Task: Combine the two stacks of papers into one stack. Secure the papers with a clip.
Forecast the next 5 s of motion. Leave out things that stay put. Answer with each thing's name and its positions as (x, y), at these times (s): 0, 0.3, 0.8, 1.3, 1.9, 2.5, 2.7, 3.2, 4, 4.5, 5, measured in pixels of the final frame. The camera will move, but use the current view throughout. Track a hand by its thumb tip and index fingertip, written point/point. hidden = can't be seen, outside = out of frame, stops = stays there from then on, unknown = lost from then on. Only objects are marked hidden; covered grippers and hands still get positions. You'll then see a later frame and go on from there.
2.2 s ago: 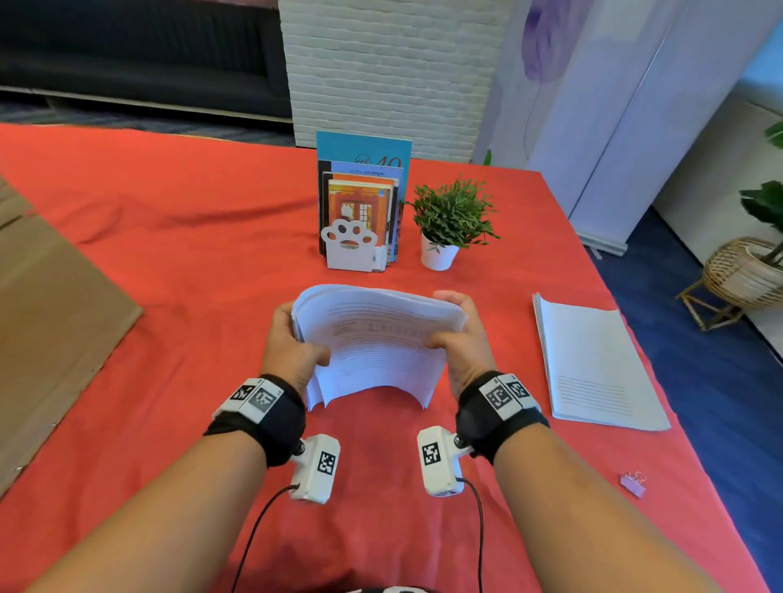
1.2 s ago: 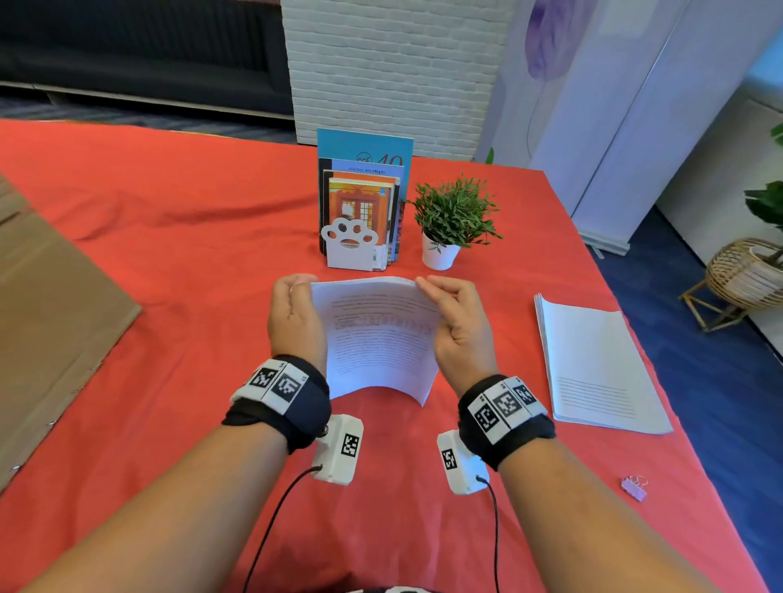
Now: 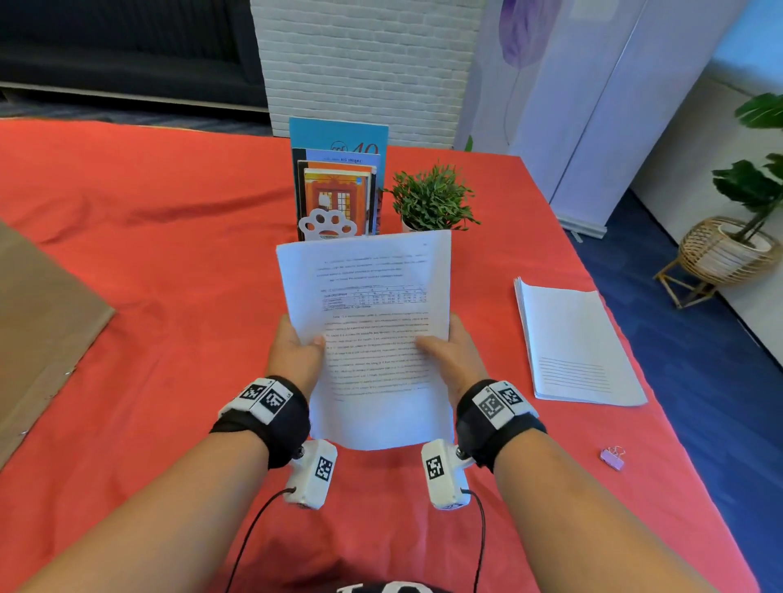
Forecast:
stack of printed papers with a table on the top page: (371, 340) (408, 349) (467, 369) (458, 379) (438, 362) (384, 348) (382, 328) (380, 362) (384, 356) (376, 353) (386, 352)
stack of papers with a mostly blank top page: (575, 344) (575, 344) (575, 344) (575, 344) (507, 327) hidden hidden hidden hidden hidden hidden
left hand: (322, 340)/(318, 310) (369, 361)/(357, 336) (420, 373)/(415, 353) (423, 391)/(411, 371) (402, 366)/(394, 367) (338, 354)/(309, 315) (331, 353)/(322, 328) (339, 358)/(325, 329) (351, 356)/(337, 323) (346, 363)/(343, 343) (341, 358)/(347, 347)
right hand: (417, 344)/(418, 318) (450, 348)/(447, 325) (540, 354)/(527, 348) (634, 400)/(648, 390) (566, 377)/(561, 368) (449, 349)/(433, 345) (442, 344)/(448, 306) (447, 345)/(462, 280) (446, 347)/(445, 307) (450, 342)/(443, 281) (443, 351)/(444, 327)

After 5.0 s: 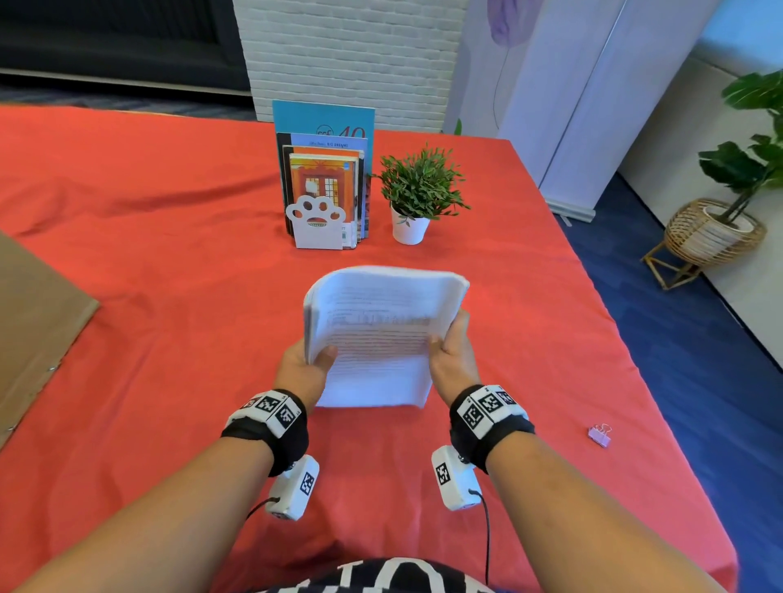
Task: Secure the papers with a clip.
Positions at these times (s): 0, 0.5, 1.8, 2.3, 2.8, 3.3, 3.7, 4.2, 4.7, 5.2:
stack of printed papers with a table on the top page: (378, 339) (441, 382) (464, 444) (442, 470) (437, 473) (432, 467) (430, 463) (428, 451) (428, 435) (374, 353)
purple binder clip: (599, 435) (599, 435) (510, 373) (449, 418) (440, 426) (446, 380) (451, 355) (436, 349) (458, 335) (338, 268)
left hand: (333, 346)/(338, 334) (396, 365)/(394, 350) (429, 425)/(420, 411) (408, 446)/(398, 438) (402, 448)/(394, 439) (399, 448)/(395, 435) (400, 445)/(399, 434) (392, 432)/(390, 417) (393, 409)/(402, 393) (332, 339)/(328, 334)
right hand: (435, 336)/(435, 312) (496, 346)/(491, 332) (515, 368)/(515, 365) (456, 403)/(459, 408) (440, 412)/(431, 402) (450, 370)/(450, 380) (455, 347)/(445, 351) (439, 349)/(440, 341) (438, 337)/(437, 304) (443, 361)/(437, 350)

